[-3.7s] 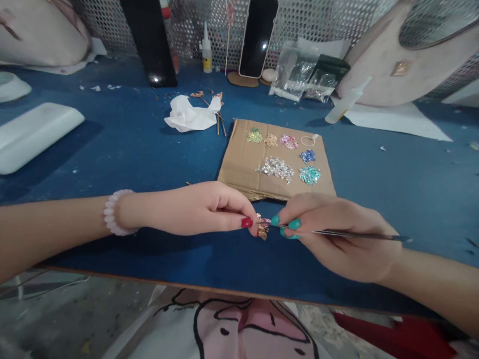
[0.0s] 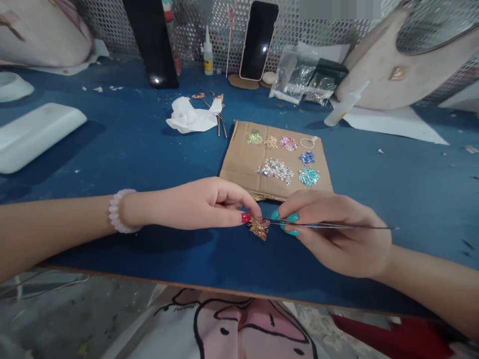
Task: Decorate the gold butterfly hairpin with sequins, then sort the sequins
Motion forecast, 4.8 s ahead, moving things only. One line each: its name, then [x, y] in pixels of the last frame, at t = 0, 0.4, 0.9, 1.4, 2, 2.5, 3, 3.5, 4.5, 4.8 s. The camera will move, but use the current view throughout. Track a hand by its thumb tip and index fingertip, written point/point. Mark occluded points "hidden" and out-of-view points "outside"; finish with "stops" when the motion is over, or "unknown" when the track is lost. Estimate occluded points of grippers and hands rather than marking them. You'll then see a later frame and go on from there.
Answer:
metal tweezers: [331, 225] [328, 212] [326, 217] [330, 231] [328, 234] [328, 236] [330, 238] [301, 204] [315, 217] [318, 217]
left hand: [248, 222]/[260, 224] [250, 213]/[254, 214] [254, 213]/[238, 223] [255, 210]/[255, 230] [254, 227]/[256, 229] stops
right hand: [288, 224]/[295, 232] [294, 214]/[303, 217] [293, 219]/[302, 221] [289, 228]/[295, 237] [290, 228]/[294, 242] [292, 226]/[290, 242] [293, 227]/[289, 244] [280, 212]/[291, 213] [284, 224]/[295, 226] [285, 221]/[293, 226]

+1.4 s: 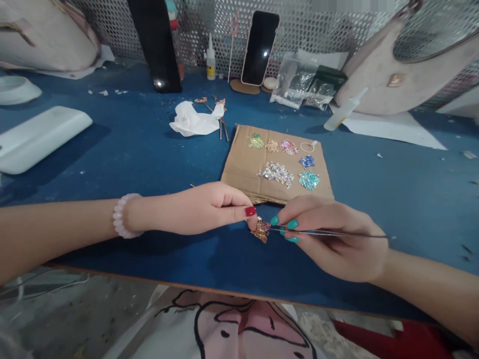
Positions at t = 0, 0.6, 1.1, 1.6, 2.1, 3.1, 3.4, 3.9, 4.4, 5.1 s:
metal tweezers: [329, 233] [326, 236] [327, 238] [329, 240] [301, 207] [314, 219] [317, 219] [326, 234] stops
left hand: [256, 213]/[256, 232] [255, 229]/[257, 231] [255, 229]/[255, 231] [255, 229]/[256, 232] [253, 229]/[255, 233] [253, 227]/[255, 234] [253, 227]/[255, 233] [255, 228]/[257, 234] stops
right hand: [289, 230]/[296, 239] [290, 230]/[294, 243] [292, 228]/[290, 243] [294, 229]/[289, 245] [280, 214]/[291, 215] [285, 226]/[295, 228] [285, 224]/[293, 228] [286, 229]/[292, 243] [288, 226]/[295, 241] [288, 227]/[297, 241]

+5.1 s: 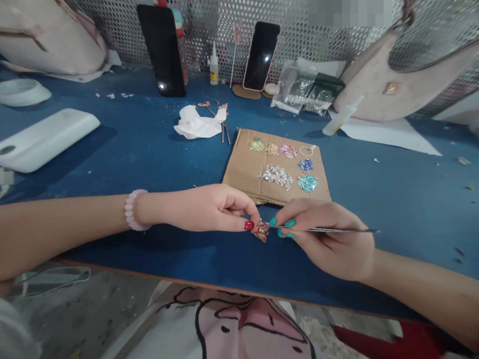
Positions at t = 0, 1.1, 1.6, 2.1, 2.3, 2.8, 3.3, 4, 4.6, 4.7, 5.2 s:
metal tweezers: [322, 229] [319, 218] [332, 209] [316, 158] [307, 156] [307, 152] [305, 157] stops
left hand: [256, 229]/[257, 232] [260, 228]/[248, 229] [252, 206]/[247, 218] [251, 162]/[256, 171] [247, 165]/[253, 174] [241, 164]/[249, 172] stops
right hand: [286, 226]/[294, 238] [294, 216]/[302, 219] [301, 209]/[305, 206] [299, 162]/[297, 164] [291, 159]/[289, 163] [290, 155]/[289, 158] [288, 161]/[286, 162] stops

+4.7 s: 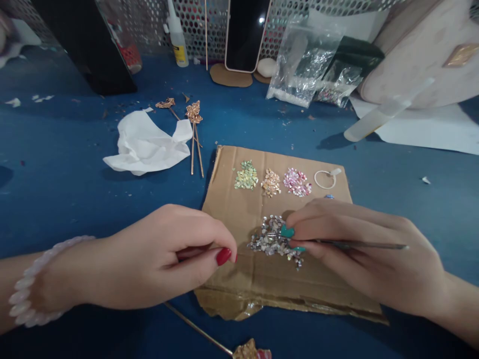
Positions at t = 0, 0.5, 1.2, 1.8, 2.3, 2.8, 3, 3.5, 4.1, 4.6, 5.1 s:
metal tweezers: [343, 243] [342, 242] [449, 262] [453, 271] hidden [322, 291] hidden [326, 303] [334, 300] hidden hidden
left hand: [212, 243]/[225, 266] [215, 244]/[226, 266] [214, 248]/[224, 266] [220, 247]/[229, 249] [222, 293]/[231, 294] [221, 273]/[219, 275] [219, 271]/[219, 273] [219, 275]/[223, 275] [221, 276]/[225, 280] stops
right hand: [304, 233]/[294, 246] [303, 232]/[293, 245] [386, 243]/[372, 244] [387, 249]/[381, 260] unknown

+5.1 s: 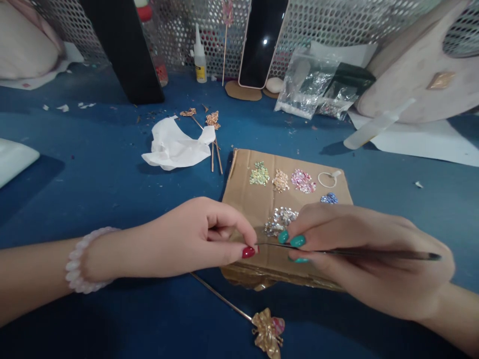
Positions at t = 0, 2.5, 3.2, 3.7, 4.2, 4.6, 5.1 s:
metal tweezers: [350, 252] hidden [357, 267] [351, 258] [343, 258] [351, 259] [350, 262]

